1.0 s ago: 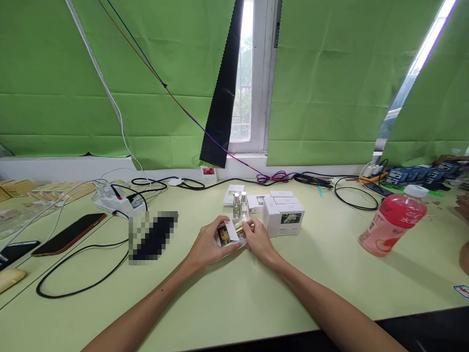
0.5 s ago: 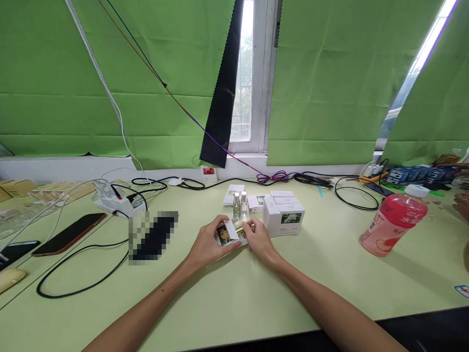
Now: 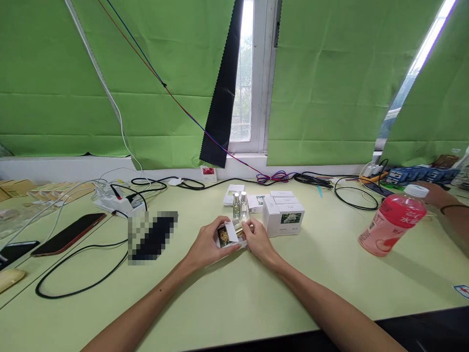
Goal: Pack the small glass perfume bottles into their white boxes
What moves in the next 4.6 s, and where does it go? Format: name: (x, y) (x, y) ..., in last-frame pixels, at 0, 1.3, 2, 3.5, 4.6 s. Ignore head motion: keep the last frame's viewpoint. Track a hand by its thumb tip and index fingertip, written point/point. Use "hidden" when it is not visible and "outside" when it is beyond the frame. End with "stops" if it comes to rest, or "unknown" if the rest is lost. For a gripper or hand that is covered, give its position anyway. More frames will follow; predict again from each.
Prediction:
right hand: (242, 222)/(246, 230) (239, 223)/(245, 231) (238, 225)/(245, 233) (237, 226)/(243, 235) (235, 227)/(239, 239)

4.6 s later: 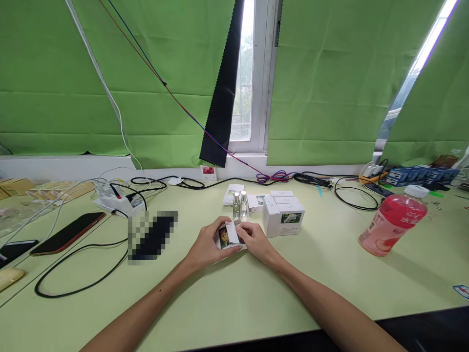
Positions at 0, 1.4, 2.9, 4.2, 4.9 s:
left hand: (241, 247)/(232, 225) (238, 241)/(229, 221) (233, 239)/(218, 220) (234, 235)/(223, 218) (234, 235)/(225, 219)
right hand: (235, 227)/(239, 239) (243, 217)/(241, 225) (242, 216)/(245, 228) (237, 219)/(236, 227) (242, 217)/(239, 215)

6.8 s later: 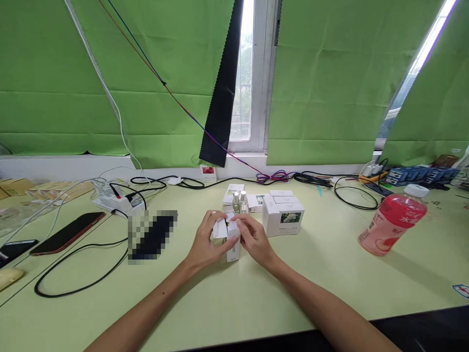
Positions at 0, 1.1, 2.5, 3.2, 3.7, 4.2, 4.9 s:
left hand: (234, 233)/(230, 219) (234, 233)/(229, 221) (233, 234)/(229, 221) (231, 231)/(228, 220) (230, 231)/(226, 210) (228, 230)/(222, 205) (226, 227)/(223, 203)
right hand: (237, 221)/(229, 223) (238, 222)/(235, 230) (237, 223)/(235, 234) (237, 222)/(235, 224) (241, 217)/(235, 209) (239, 218)/(232, 213) (239, 219)/(235, 219)

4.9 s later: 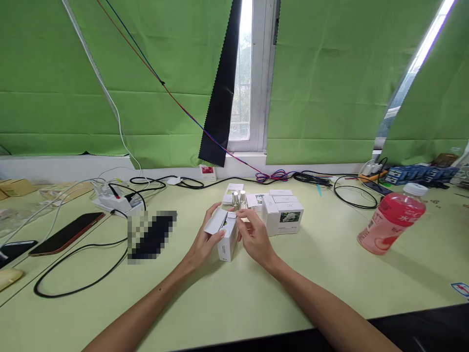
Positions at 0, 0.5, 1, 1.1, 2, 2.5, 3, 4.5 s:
left hand: (225, 227)/(222, 203) (225, 225)/(218, 199) (222, 225)/(231, 209) (221, 224)/(231, 211) (219, 223)/(232, 217) stops

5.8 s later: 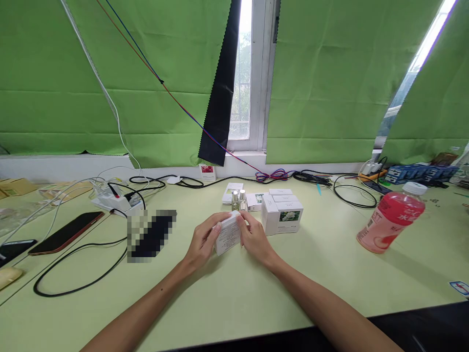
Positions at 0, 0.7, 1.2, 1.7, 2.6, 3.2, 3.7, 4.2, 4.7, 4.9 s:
left hand: (221, 224)/(232, 218) (220, 220)/(230, 218) (219, 218)/(228, 218) stops
right hand: (237, 214)/(230, 218) (238, 212)/(231, 222) (240, 212)/(236, 227) (240, 211)/(237, 226) (239, 211)/(240, 228) stops

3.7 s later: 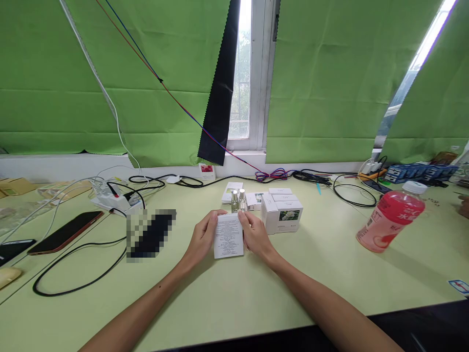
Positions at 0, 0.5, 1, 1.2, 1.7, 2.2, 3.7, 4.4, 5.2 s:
left hand: (220, 214)/(229, 216) (219, 214)/(228, 216) (220, 214)/(228, 216) (220, 214)/(229, 216) (219, 215)/(228, 216) (219, 216)/(227, 218) (219, 225)/(230, 220) (238, 246)/(242, 220) (238, 235)/(234, 211)
right hand: (239, 210)/(241, 228) (239, 210)/(241, 228) (239, 211)/(241, 228) (239, 211)/(241, 228) (239, 212)/(242, 228) (239, 212)/(241, 228) (240, 214)/(236, 225) (242, 210)/(242, 224) (245, 210)/(234, 217)

